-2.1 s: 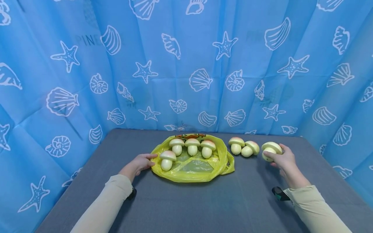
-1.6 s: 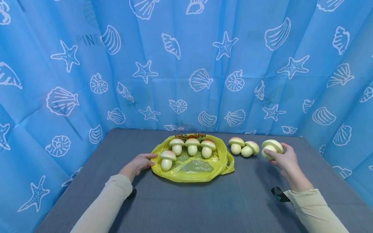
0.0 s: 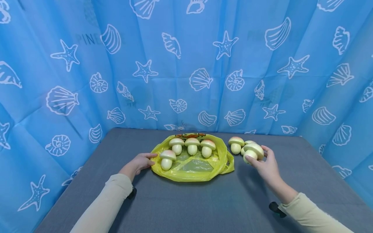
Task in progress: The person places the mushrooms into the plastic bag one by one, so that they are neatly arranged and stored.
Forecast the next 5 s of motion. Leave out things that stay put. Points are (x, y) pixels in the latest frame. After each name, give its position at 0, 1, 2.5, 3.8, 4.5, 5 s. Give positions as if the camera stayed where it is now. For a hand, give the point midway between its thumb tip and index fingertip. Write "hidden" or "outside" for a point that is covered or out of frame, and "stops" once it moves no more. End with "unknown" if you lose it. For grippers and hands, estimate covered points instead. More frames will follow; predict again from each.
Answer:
white toy mushroom with pinkish cap: (253, 152) (240, 154) (222, 154) (207, 156) (199, 159) (195, 159)
right hand: (259, 151) (246, 153) (227, 153) (212, 155) (204, 158) (198, 159)

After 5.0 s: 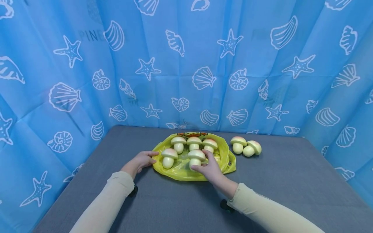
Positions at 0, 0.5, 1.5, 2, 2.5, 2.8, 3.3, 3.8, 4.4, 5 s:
white toy mushroom with pinkish cap: (196, 159) (191, 160) (187, 161) stops
right hand: (200, 158) (195, 158) (192, 160) (192, 158) (198, 157) (205, 154) (217, 150) (228, 146) (237, 144) (246, 142)

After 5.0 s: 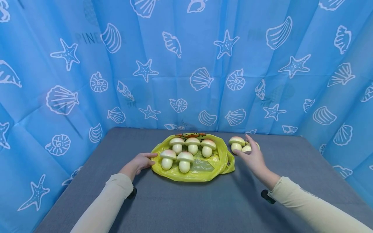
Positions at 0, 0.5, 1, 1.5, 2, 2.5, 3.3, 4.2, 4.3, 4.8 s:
right hand: (244, 142) (249, 143) (253, 144) (256, 144) (256, 142) (254, 143) (259, 144) (258, 143) (257, 143) (255, 142)

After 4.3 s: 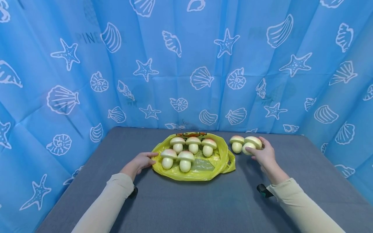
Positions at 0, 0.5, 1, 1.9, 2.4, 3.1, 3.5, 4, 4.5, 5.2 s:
white toy mushroom with pinkish cap: (252, 144) (249, 144) (244, 147) (236, 150) (231, 152) (225, 152) (219, 151) (212, 152) (206, 157) (204, 162)
right hand: (258, 142) (255, 141) (250, 145) (241, 149) (236, 150) (230, 150) (224, 149) (217, 150) (210, 155) (207, 159)

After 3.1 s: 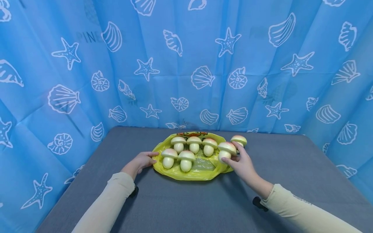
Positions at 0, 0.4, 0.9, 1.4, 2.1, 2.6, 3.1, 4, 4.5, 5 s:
white toy mushroom with pinkish cap: (226, 151) (220, 151) (213, 152) (207, 157) (205, 162) stops
right hand: (231, 149) (225, 149) (218, 150) (211, 154) (208, 159) (207, 159) (209, 158) (227, 152) (238, 144) (243, 141)

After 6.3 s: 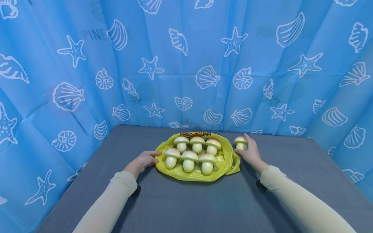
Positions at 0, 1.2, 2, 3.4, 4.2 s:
white toy mushroom with pinkish cap: (241, 144) (244, 145) (244, 151) (235, 147) (224, 154)
right hand: (245, 142) (250, 144) (247, 148) (237, 144) (226, 152)

